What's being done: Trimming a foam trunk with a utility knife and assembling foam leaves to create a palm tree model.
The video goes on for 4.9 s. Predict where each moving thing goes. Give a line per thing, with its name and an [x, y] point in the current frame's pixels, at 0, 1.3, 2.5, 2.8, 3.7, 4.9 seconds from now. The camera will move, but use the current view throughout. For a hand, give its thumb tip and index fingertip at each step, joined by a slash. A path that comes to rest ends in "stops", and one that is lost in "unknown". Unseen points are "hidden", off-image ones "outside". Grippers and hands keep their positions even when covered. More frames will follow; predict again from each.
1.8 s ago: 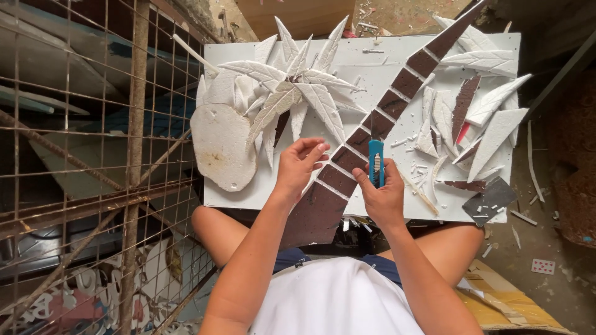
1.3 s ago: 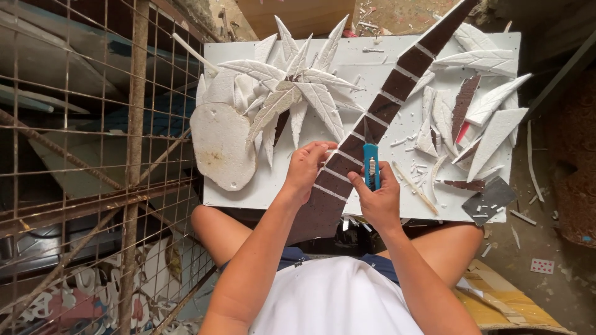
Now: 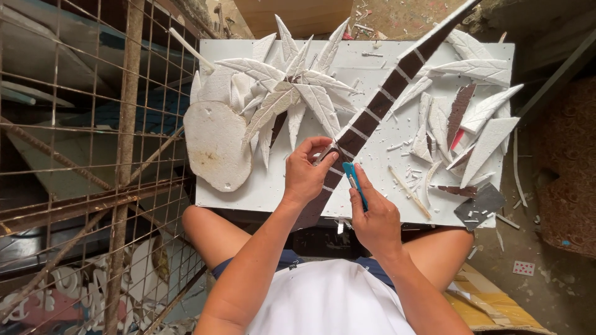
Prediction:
blue utility knife: [353, 180] [364, 175] [368, 182] [357, 181] [353, 180] [364, 178]
left hand: [336, 153]/[331, 139] [334, 159]/[333, 148] [331, 150]/[329, 148] [333, 147]/[333, 152] [334, 146]/[334, 146] [330, 146]/[327, 147]
right hand: [354, 192]/[355, 166] [359, 185]/[364, 164] [371, 196]/[371, 171] [361, 198]/[362, 171] [359, 198]/[359, 173] [369, 195]/[362, 173]

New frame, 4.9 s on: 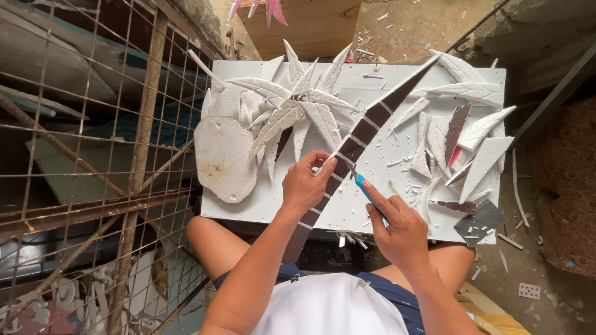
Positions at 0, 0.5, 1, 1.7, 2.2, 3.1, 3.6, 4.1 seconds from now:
brown striped foam trunk: [348, 154] [348, 158] [348, 163] [348, 167] [363, 162] [344, 122] [373, 162] [352, 109]
blue utility knife: [366, 190] [362, 188] [363, 187] [375, 177] [408, 161] [390, 133] [392, 137] [415, 147]
left hand: [334, 158]/[331, 159] [334, 159]/[331, 159] [335, 163]/[331, 162] [345, 154]/[343, 155] [343, 181]/[342, 168] [310, 125]/[318, 135] [304, 159]/[294, 138] [294, 146]/[288, 141]
right hand: [371, 206]/[364, 184] [370, 208]/[361, 187] [374, 205]/[363, 187] [348, 185]/[361, 186] [379, 160]/[393, 165] [366, 159]/[383, 153] [403, 165]/[403, 149] [405, 173]/[405, 159]

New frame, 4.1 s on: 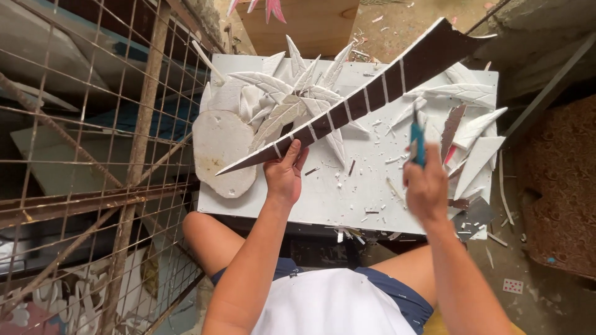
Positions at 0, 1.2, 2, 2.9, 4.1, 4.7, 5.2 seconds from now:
brown striped foam trunk: [357, 104] [382, 151] [379, 152] [379, 156] [381, 153] [387, 155] [385, 149]
blue utility knife: [417, 142] [346, 188] [348, 189] [346, 186] [343, 183] [341, 182] [357, 183]
left hand: [298, 140]/[293, 135] [332, 162]/[327, 154] [336, 166]/[331, 151] [336, 169]/[331, 156] [331, 163]/[325, 155] [334, 168]/[328, 161] [332, 163]/[327, 156]
right hand: [407, 168]/[407, 154] [350, 207]/[348, 172] [355, 210]/[349, 173] [355, 211]/[349, 175] [352, 211]/[348, 174] [348, 217]/[347, 175] [362, 214]/[366, 172]

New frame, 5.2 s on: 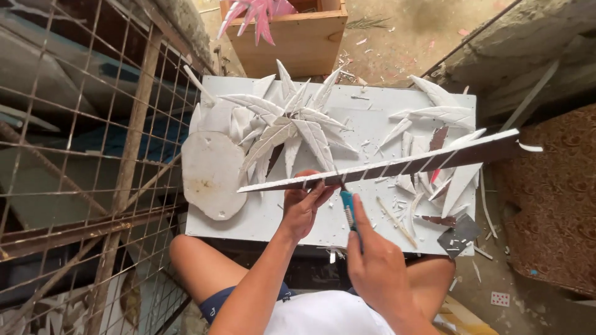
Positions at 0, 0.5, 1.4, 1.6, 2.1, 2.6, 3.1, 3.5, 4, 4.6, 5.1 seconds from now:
blue utility knife: [348, 207] [347, 216] [347, 217] [346, 218] [344, 219] [347, 220] [341, 203] [335, 207] [344, 210] [344, 211] [341, 214]
left hand: [323, 185]/[318, 178] [326, 188]/[322, 181] [325, 193]/[326, 180] [326, 193]/[326, 182] [327, 193]/[325, 186] [330, 193]/[327, 188] [325, 181]/[325, 186] [322, 175]/[321, 171] stops
right hand: [354, 237]/[356, 195] [352, 235]/[352, 198] [355, 239]/[350, 201] [355, 238]/[350, 201] [349, 232]/[345, 198] [351, 227]/[348, 196] [344, 232]/[343, 194] [340, 237]/[338, 202] [347, 234]/[348, 198] [348, 233]/[353, 196] [345, 235]/[347, 200]

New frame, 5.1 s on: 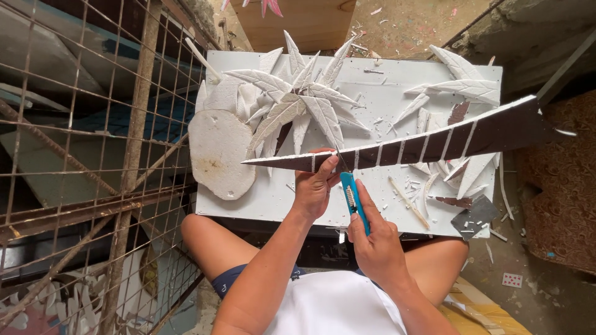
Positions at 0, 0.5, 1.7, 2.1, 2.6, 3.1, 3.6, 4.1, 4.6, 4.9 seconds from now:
brown striped foam trunk: [390, 153] [394, 165] [393, 161] [391, 160] [391, 174] [395, 180] [384, 184] [372, 187] [368, 175] [370, 166]
blue utility knife: [351, 195] [368, 185] [351, 199] [379, 183] [395, 162] [387, 166] [380, 168] [378, 169] [382, 165] [357, 197]
left hand: [336, 158]/[333, 154] [329, 157]/[338, 152] [329, 161]/[338, 151] [317, 157]/[326, 148] [317, 157]/[323, 154] [296, 149]/[287, 154] [306, 156]/[307, 160] [340, 175]/[333, 167] [340, 172]/[334, 163] [341, 169]/[333, 155]
right hand: [355, 217]/[358, 181] [371, 209]/[378, 173] [363, 212]/[352, 182] [374, 204]/[380, 178] [380, 177]/[399, 164] [380, 181]/[392, 177] [378, 184]/[386, 178] [375, 183]/[380, 184] [385, 182]/[382, 161] [361, 213]/[364, 179]

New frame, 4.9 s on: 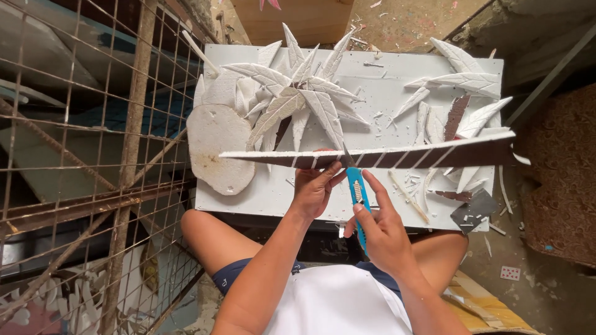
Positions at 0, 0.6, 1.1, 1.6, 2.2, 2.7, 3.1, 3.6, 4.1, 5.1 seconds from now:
blue utility knife: [357, 191] [358, 195] [358, 196] [365, 191] [356, 195] [353, 194] [376, 180] [360, 189] [360, 188] [375, 186]
left hand: [340, 163]/[333, 149] [340, 168]/[334, 158] [342, 169]/[338, 160] [342, 169]/[337, 157] [340, 165]/[334, 157] [339, 168]/[335, 161] [335, 165]/[330, 156] [340, 156]/[336, 148] stops
right hand: [361, 206]/[364, 173] [359, 212]/[362, 174] [360, 210]/[360, 173] [371, 211]/[372, 168] [361, 222]/[360, 182] [360, 221]/[356, 183] [379, 212]/[385, 175] [365, 209]/[369, 175] [368, 204]/[364, 176] [378, 206]/[384, 170]

